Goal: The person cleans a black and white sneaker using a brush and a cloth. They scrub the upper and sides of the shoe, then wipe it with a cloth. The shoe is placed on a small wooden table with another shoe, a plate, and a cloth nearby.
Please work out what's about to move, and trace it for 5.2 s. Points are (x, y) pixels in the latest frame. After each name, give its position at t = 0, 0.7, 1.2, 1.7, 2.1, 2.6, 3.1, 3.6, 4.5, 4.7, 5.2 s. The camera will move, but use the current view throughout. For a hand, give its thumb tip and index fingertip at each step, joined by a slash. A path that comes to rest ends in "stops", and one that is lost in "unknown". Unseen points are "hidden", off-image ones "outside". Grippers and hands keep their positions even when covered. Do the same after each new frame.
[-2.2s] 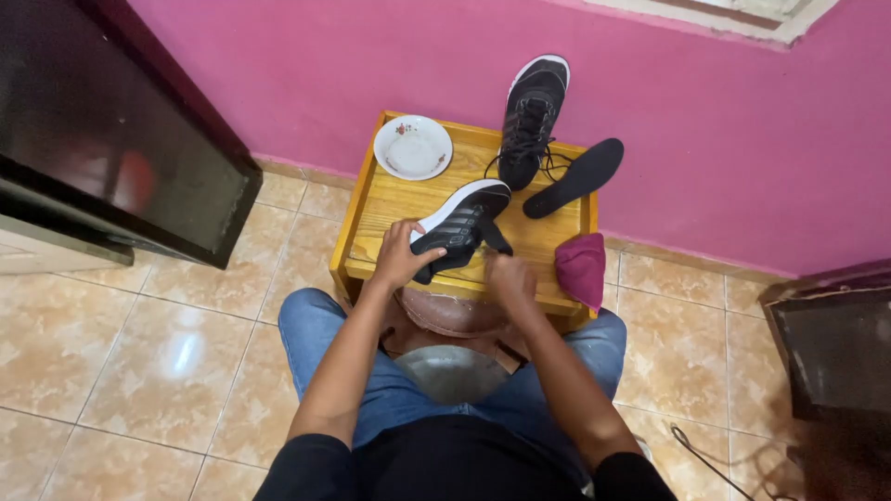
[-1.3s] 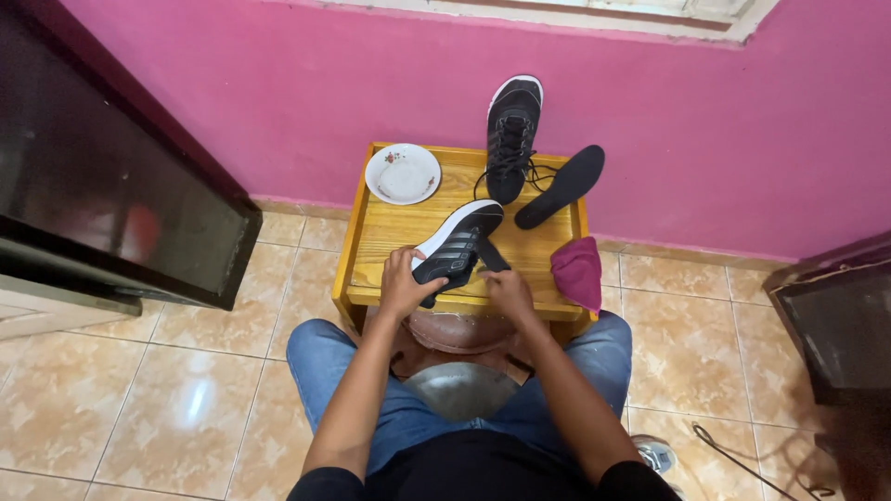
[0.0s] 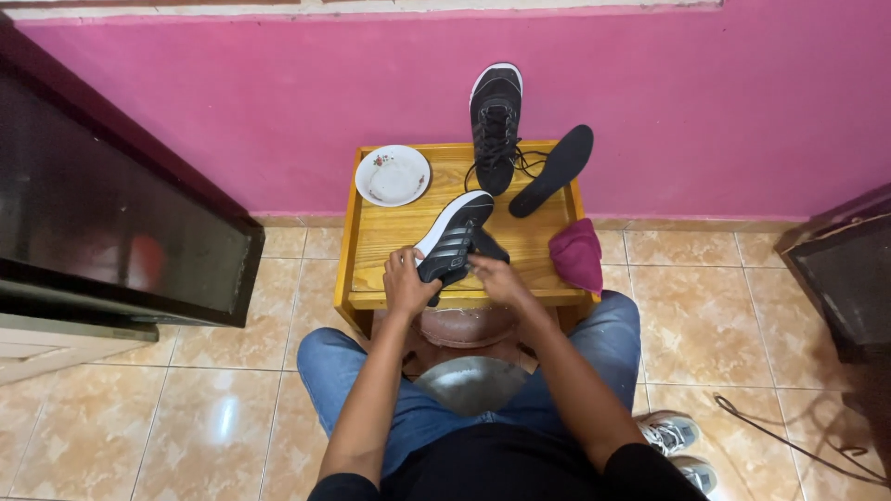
teal toothbrush: (475, 264) hidden hidden (491, 257) (481, 273) (483, 266) (485, 259) (493, 262) (489, 261) (493, 269) (472, 274)
left hand: (436, 284)/(419, 260) (443, 269)/(429, 232) (434, 265)/(424, 229) (441, 273)/(422, 233) (439, 273)/(423, 231) stops
right hand: (477, 269)/(465, 258) (474, 273)/(473, 279) (492, 271)/(485, 268) (504, 265)/(497, 265) (493, 280)/(486, 280) (484, 275)/(479, 280) (492, 268)/(482, 257) (496, 268)/(485, 260) (491, 263)/(495, 265) (500, 276)/(491, 268) (476, 277)/(466, 270)

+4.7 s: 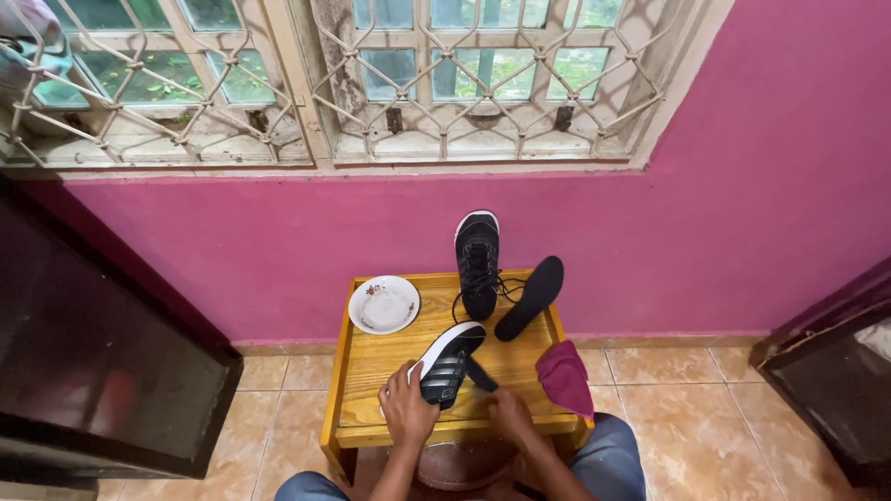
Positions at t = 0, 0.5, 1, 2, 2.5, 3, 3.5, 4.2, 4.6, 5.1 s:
teal toothbrush: (487, 398) (467, 405) (472, 403) (482, 381) (479, 379) (469, 397) (472, 394) (485, 389) (471, 392) (478, 391)
right hand: (496, 406)/(485, 397) (472, 409)/(461, 401) (469, 408)/(462, 402) (488, 386)/(488, 398) (486, 384)/(469, 377) (479, 405)/(461, 405) (482, 401)/(465, 393) (488, 393)/(470, 386) (483, 399)/(464, 393) (489, 397)/(472, 385)

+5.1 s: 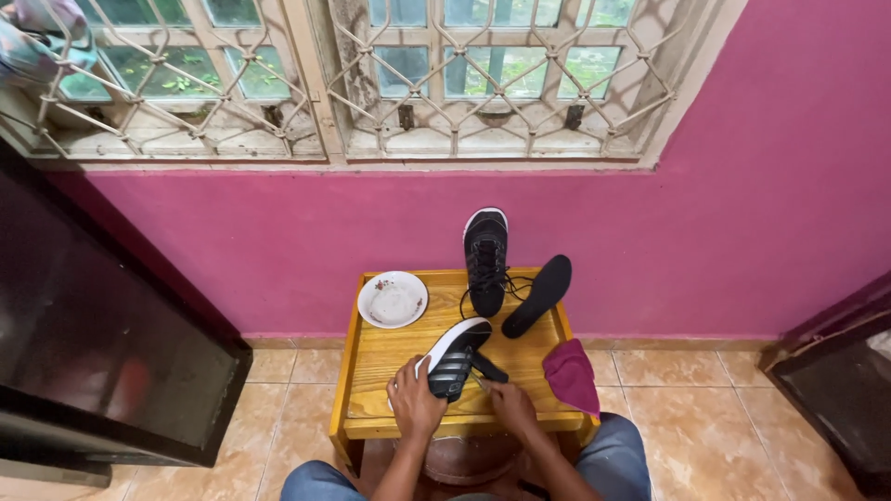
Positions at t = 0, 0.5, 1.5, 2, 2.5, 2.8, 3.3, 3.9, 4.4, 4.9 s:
black and white sneaker without laces: (455, 359) (454, 360) (437, 403) (440, 413) (436, 412) (449, 418) (444, 416) (420, 408) (391, 402) (398, 418)
teal toothbrush: (484, 385) (482, 401) (525, 431) (504, 460) hidden hidden hidden (474, 479) (468, 479) outside
left hand: (440, 391)/(429, 357) (439, 386)/(427, 357) (442, 465)/(395, 438) (437, 464)/(397, 444) (439, 464)/(394, 445) (449, 468)/(404, 446) (448, 468)/(400, 449) (419, 467)/(368, 455) (408, 464)/(349, 457) (408, 483)/(345, 464)
right hand: (496, 391)/(478, 379) (482, 404)/(475, 396) (531, 454)/(525, 454) (514, 473)/(512, 467) (527, 434)/(522, 436) (531, 458)/(526, 454) (516, 476)/(517, 479) outside (495, 500)/(473, 481) outside

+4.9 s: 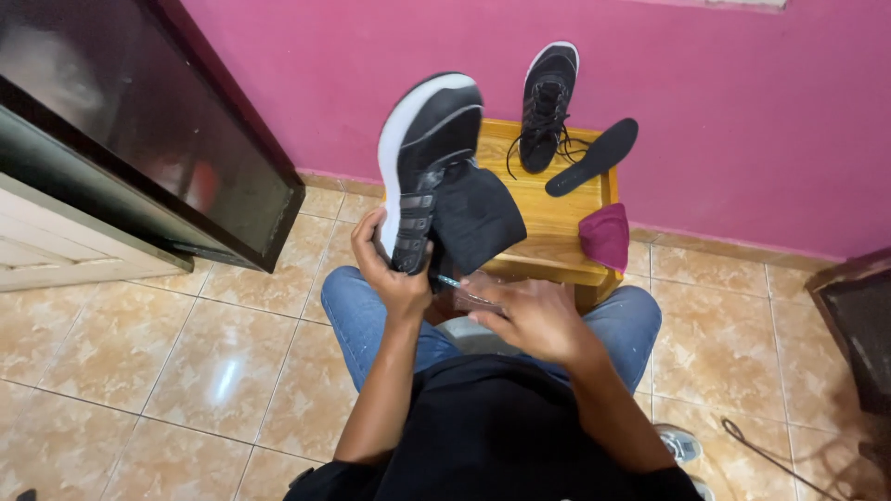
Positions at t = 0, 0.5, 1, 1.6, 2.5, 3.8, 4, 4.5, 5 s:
black and white sneaker without laces: (436, 181) (412, 189) (458, 203) (467, 199) (417, 186) (304, 197) (374, 189) (414, 193) (343, 174)
left hand: (437, 237)/(383, 213) (423, 246)/(364, 219) (439, 248)/(399, 218) (452, 243)/(416, 211) (415, 246)/(368, 206) (384, 269)/(331, 225) (400, 269)/(344, 218) (418, 273)/(355, 208) (357, 246)/(320, 213)
right hand: (474, 317)/(476, 305) (502, 302)/(483, 293) (478, 301)/(478, 289) (502, 285)/(498, 290) (507, 302)/(491, 296) (474, 294)/(473, 305) (452, 299)/(456, 311) (488, 305)/(489, 304) (479, 299)/(498, 317)

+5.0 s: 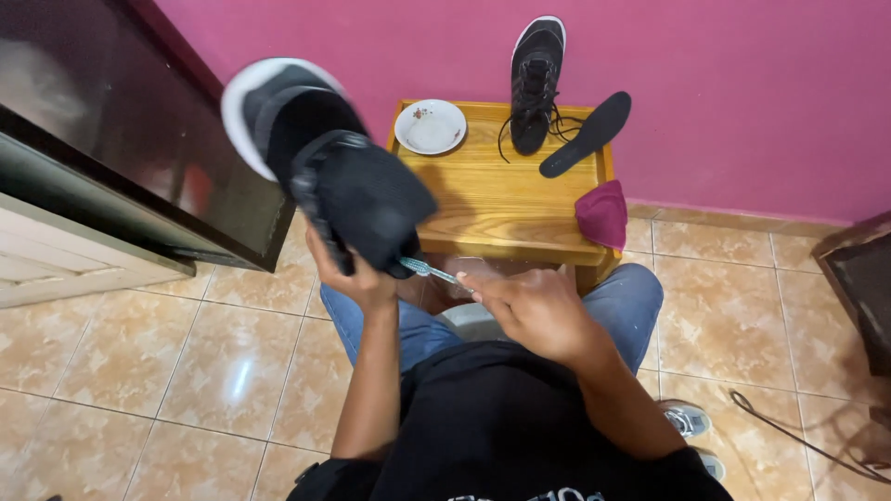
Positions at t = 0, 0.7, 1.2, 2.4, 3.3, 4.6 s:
black and white sneaker without laces: (327, 167) (340, 176) (379, 178) (427, 178) (413, 186) (441, 166)
teal toothbrush: (450, 278) (451, 274) (443, 267) (473, 258) (484, 242) hidden
left hand: (346, 240)/(307, 208) (336, 204)/(349, 195) (364, 205)/(389, 201) (402, 197)/(422, 197) (387, 195)/(418, 197) (437, 230)/(389, 181)
right hand: (472, 286)/(492, 303) (492, 287)/(469, 281) (477, 283)/(457, 270) (524, 273)/(500, 259) (521, 257)/(497, 243) (493, 272)/(480, 262)

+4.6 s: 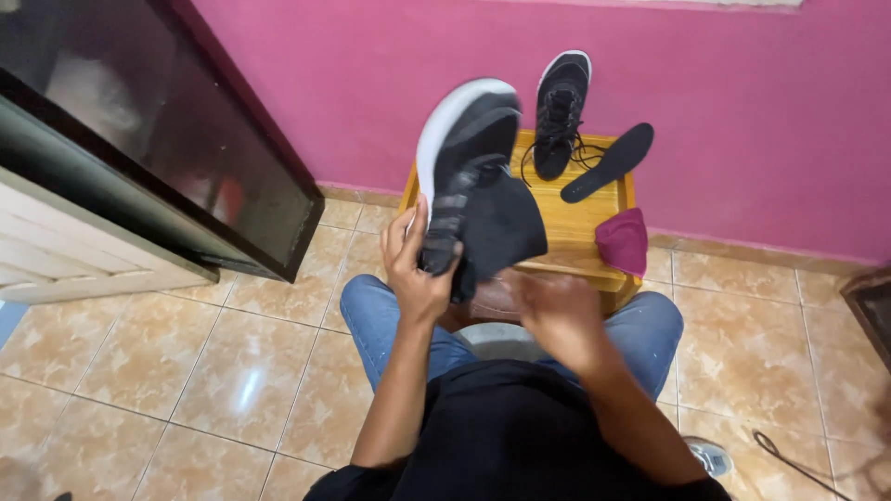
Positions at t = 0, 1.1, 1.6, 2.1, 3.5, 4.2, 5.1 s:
black and white sneaker without laces: (469, 188) (502, 191) stops
teal toothbrush: hidden (564, 206) (564, 202) (513, 242) hidden hidden hidden
left hand: (462, 248)/(420, 200) (486, 214)/(481, 184) (491, 220)/(488, 189) (511, 212)/(487, 178) (509, 215)/(483, 179) (505, 221)/(485, 182) (503, 219)/(484, 186)
right hand: (513, 292)/(501, 282) (566, 205)/(562, 198) (573, 204)/(569, 200) (510, 249)/(514, 259) (518, 242)/(505, 233) (511, 243)/(500, 235) (507, 240)/(500, 234)

